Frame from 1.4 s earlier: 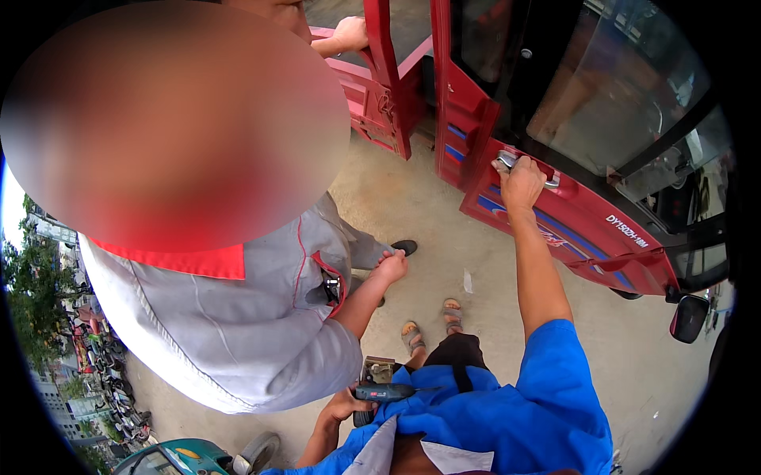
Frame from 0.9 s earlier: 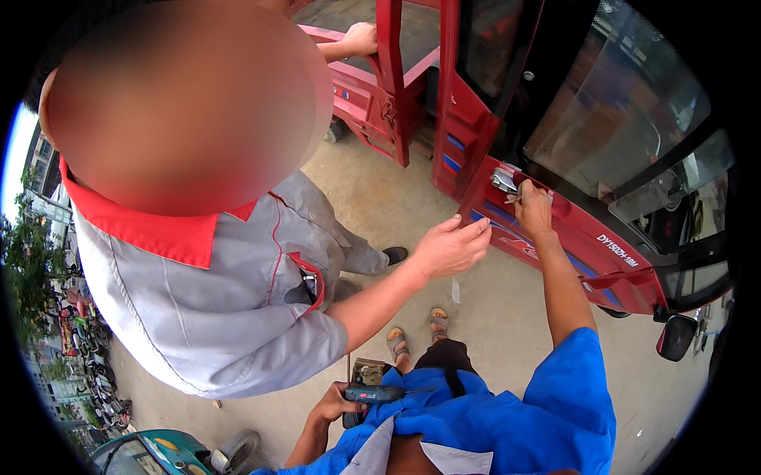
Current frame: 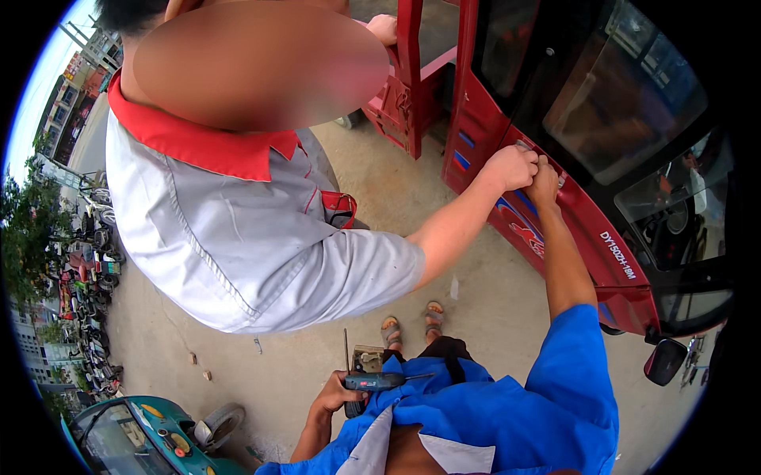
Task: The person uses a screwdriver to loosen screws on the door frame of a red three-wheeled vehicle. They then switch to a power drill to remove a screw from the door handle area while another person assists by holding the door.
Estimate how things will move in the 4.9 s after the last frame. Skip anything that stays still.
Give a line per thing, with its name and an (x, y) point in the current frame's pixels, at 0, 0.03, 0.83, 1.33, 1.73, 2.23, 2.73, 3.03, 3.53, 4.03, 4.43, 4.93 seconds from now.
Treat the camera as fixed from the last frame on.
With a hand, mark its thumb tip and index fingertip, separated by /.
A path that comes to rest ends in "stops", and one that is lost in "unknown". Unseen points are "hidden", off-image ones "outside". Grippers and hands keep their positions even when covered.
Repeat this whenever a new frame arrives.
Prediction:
teal cordless power drill: (370, 384) (369, 384) (361, 381) (361, 380) (362, 379) (358, 381) (346, 390) (349, 396) (359, 417) (361, 422) (364, 421) (359, 428)
long screwdriver: (346, 353) (346, 353) (341, 347) (340, 347) (341, 342) (338, 345) (331, 354) (333, 362) (342, 384) (344, 391) (344, 389) (338, 399)
metal door latch mechanism: (369, 360) (368, 360) (362, 357) (361, 357) (362, 354) (358, 357) (349, 367) (351, 374) (361, 395) (363, 401) (363, 399) (358, 407)
bunch of keys: hidden hidden (542, 171) (556, 217) (555, 235) (530, 272) (518, 312) (516, 324) (513, 334) (515, 332) (513, 322) (492, 282)
red three-wheeler cab door: (573, 194) (573, 194) (585, 259) stops
left hand: (364, 396)/(366, 386) (364, 396)/(366, 386) (356, 393)/(359, 383) (356, 393)/(359, 383) (355, 392)/(359, 383) (350, 392)/(354, 383) (339, 400)/(344, 389) (339, 406)/(344, 396) (352, 426)/(356, 416) (355, 432)/(359, 421) (357, 431)/(360, 419) (354, 439)/(356, 428)
right hand: (527, 169)/(537, 164) (526, 169)/(537, 165) (541, 174)/(546, 170) (551, 212)/(556, 218) (550, 228)/(554, 235) (529, 262)/(534, 267) (519, 301)/(524, 306) (519, 310)/(524, 315) (511, 324)/(517, 325) (512, 323)/(519, 322) (509, 313)/(515, 313) (486, 280)/(490, 272)

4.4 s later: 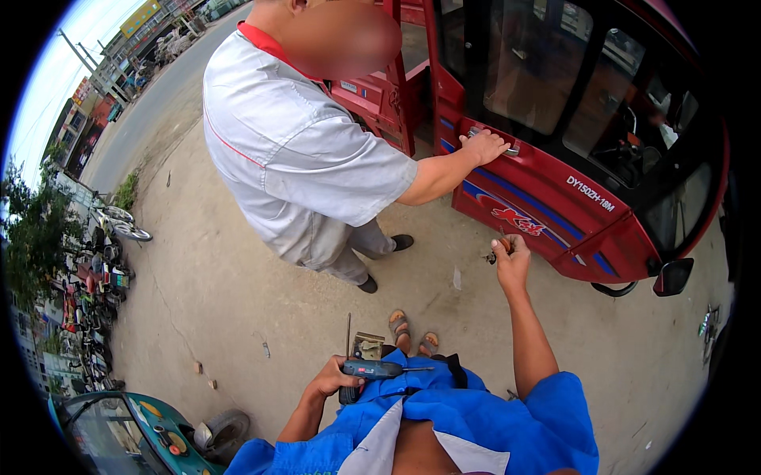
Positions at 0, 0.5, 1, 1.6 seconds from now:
teal cordless power drill: (369, 372) (364, 380) (352, 378) (335, 390)
long screwdriver: (348, 336) (343, 346) (334, 343) (329, 351)
metal door latch mechanism: (367, 347) (363, 355) (353, 353) (345, 367)
bunch of keys: (499, 247) (467, 196) (389, 174) hidden
left hand: (362, 382)/(365, 371) (358, 391)/(361, 382) (344, 388)/(349, 378) (324, 398)/(334, 387)
right hand: (495, 241)/(502, 244) (461, 192)/(465, 191) (440, 221)/(447, 209) (411, 383)/(413, 380)

